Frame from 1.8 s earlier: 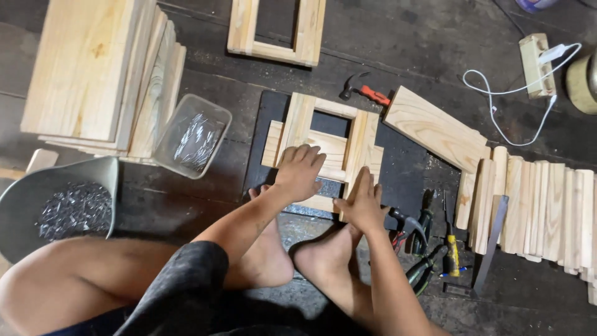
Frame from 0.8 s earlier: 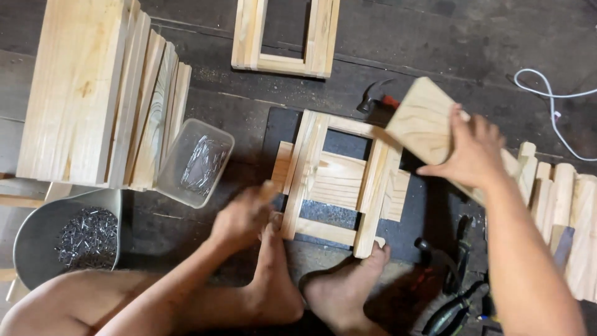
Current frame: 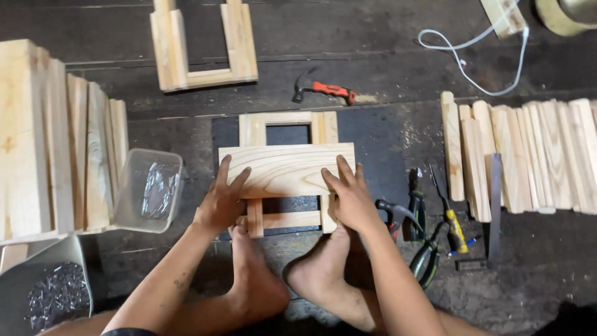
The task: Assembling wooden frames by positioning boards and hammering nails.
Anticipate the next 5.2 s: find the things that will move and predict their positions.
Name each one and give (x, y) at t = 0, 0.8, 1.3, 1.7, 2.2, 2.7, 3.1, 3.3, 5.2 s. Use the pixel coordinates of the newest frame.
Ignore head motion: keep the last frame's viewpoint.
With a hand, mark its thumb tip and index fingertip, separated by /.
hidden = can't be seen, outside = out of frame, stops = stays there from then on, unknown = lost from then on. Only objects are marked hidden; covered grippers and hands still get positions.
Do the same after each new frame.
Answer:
left hand: (238, 201)/(247, 169) (241, 202)/(249, 170) (262, 202)/(249, 169) (262, 200)/(250, 167) (262, 200)/(250, 168) (263, 200)/(251, 169) (263, 198)/(252, 167) (262, 195)/(253, 166) (90, 279)/(85, 277)
right hand: (341, 202)/(322, 170) (342, 194)/(330, 173) (341, 192)/(332, 172) (335, 192)/(332, 172) (335, 192)/(333, 172) (338, 190)/(333, 173) (338, 190)/(333, 173) (340, 189)/(333, 171) (387, 233)/(401, 225)

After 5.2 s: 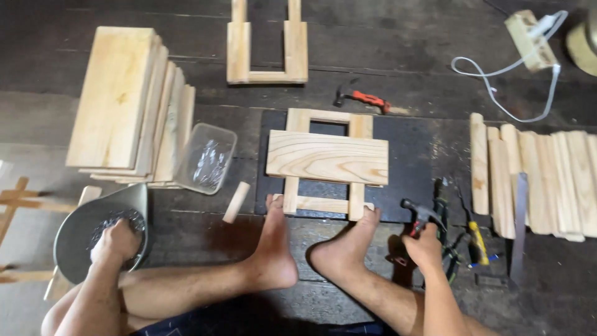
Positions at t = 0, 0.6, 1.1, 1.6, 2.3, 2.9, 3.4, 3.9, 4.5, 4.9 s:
claw hammer with red and black grip: (417, 225) (415, 222) (416, 225) (416, 224) (417, 224) (422, 221) (420, 222) (416, 208) (389, 191) (399, 198)
small steel nail: hidden hidden hidden (203, 168) (345, 169) (362, 171) (358, 177) (359, 180) (362, 176) (358, 182)
left hand: (137, 233)/(132, 233) (210, 173)/(209, 168) (205, 172)/(206, 167) (202, 172)/(203, 172) (350, 176)/(356, 165) (365, 171)/(374, 170) (366, 178)/(368, 176) (365, 183)/(367, 174) (359, 185)/(363, 172) (360, 192)/(362, 172)
right hand: (407, 237)/(421, 232) (408, 237)/(421, 224) (405, 238)/(416, 229) (406, 238)/(414, 229) (407, 237)/(414, 230) (409, 234)/(411, 228) (410, 234)/(416, 228) (402, 221)/(414, 206) (380, 209)/(388, 193) (386, 218)/(400, 202)

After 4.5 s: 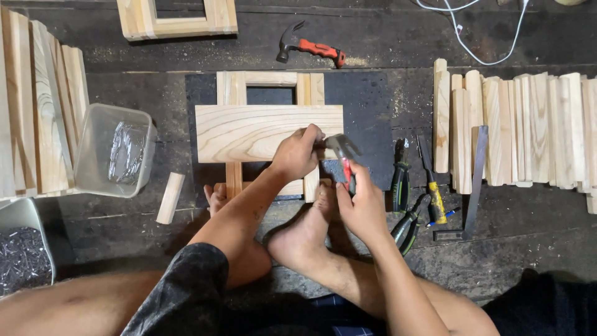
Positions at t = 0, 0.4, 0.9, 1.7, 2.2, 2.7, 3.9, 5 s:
claw hammer with red and black grip: (347, 168) (359, 174) (342, 171) (338, 168) (337, 171) (353, 171) (353, 167) (366, 198)
left hand: (315, 153)/(318, 138) (316, 162)/(317, 140) (321, 170)/(303, 133) (324, 167)/(303, 133) (313, 163)/(303, 131) (311, 159)/(302, 130) (314, 162)/(305, 129) (164, 145)/(163, 132)
right hand: (338, 186)/(346, 165) (345, 194)/(359, 174) (333, 186)/(346, 167) (331, 189)/(338, 170) (332, 185)/(341, 168) (339, 188)/(351, 173) (338, 189)/(350, 175) (353, 213)/(362, 201)

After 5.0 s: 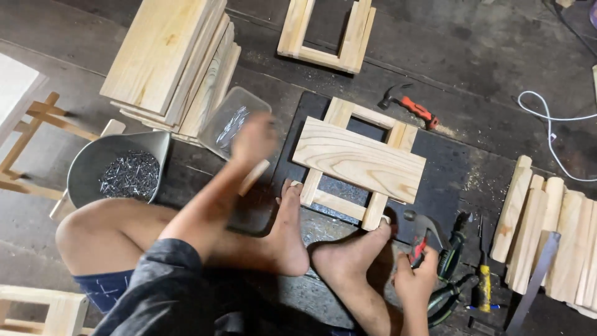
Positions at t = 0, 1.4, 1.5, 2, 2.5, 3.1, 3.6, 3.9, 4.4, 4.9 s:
claw hammer with red and black grip: (420, 246) (411, 240) (411, 240) (399, 232) (363, 207) (325, 175) (397, 187) (436, 186) (427, 188) (424, 189)
small steel nail: hidden (280, 136) (282, 136) (303, 149) (308, 152) (309, 153) hidden hidden hidden hidden
left hand: (274, 136)/(275, 127) (279, 139)/(286, 135) (281, 141)/(288, 137) (302, 152)/(307, 146) (309, 155)/(310, 151) (305, 159)/(307, 150) (306, 169)/(309, 145) (313, 169)/(314, 153) stops
right hand: (403, 255)/(414, 248) (393, 245)/(407, 241) (392, 245)/(406, 240) (381, 239)/(394, 234) (342, 217)/(356, 210) (315, 189)/(325, 176) (377, 194)/(391, 192) (415, 186)/(429, 188) (408, 192)/(420, 192) (406, 192)/(418, 192)

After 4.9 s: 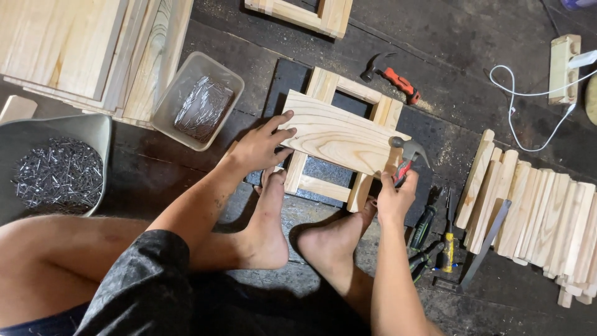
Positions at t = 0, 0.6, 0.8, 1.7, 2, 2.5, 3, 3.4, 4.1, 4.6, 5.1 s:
claw hammer with red and black grip: (404, 167) (402, 164) (404, 165) (402, 162) (400, 162) (397, 160) (351, 153) (328, 151) (316, 158) (341, 157) (335, 161)
left hand: (293, 149)/(293, 133) (293, 145)/(291, 132) (293, 146)/(291, 132) (294, 146)/(292, 133) (296, 146)/(291, 132) (295, 145)/(288, 132) (293, 143)/(285, 131) (289, 136)/(279, 133) (286, 136)/(280, 131) (287, 137)/(284, 128) (288, 138)/(284, 128)
right hand: (386, 170)/(398, 170) (387, 169)/(397, 169) (387, 169)/(399, 168) (386, 168)/(396, 167) (385, 168)/(394, 165) (383, 172)/(391, 166) (337, 170)/(353, 140) (315, 167)/(321, 148) (315, 168)/(319, 155) (319, 170)/(330, 161) (313, 173)/(320, 166)

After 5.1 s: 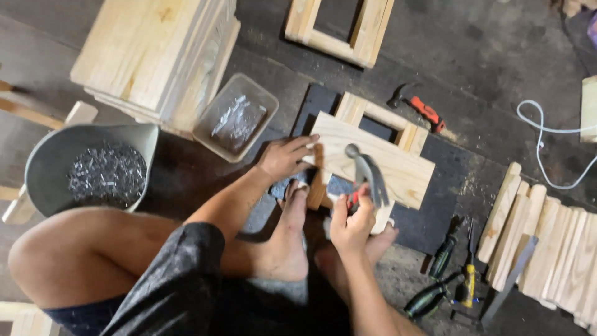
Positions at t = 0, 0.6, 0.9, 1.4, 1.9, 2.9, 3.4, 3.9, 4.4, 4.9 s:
claw hammer with red and black grip: (361, 189) (333, 188) (335, 181) (372, 248) (380, 261) (371, 268) (384, 257) (386, 257) (399, 271) (411, 274)
left hand: (317, 164)/(314, 154) (315, 165)/(313, 158) (312, 161)/(313, 156) (309, 249)/(338, 248) (291, 224)/(290, 201) (303, 222)/(297, 199) (296, 228)/(310, 231) (267, 164)/(273, 154) (239, 128)/(240, 125) (358, 158)/(367, 151)
right hand: (338, 199)/(346, 193) (334, 202)/(338, 186) (335, 198)/(340, 180) (356, 258)/(369, 241) (363, 272)/(381, 255) (354, 282)/(370, 262) (366, 272)/(387, 255) (369, 269)/(390, 251) (381, 276)/(406, 262) (392, 280)/(420, 268)

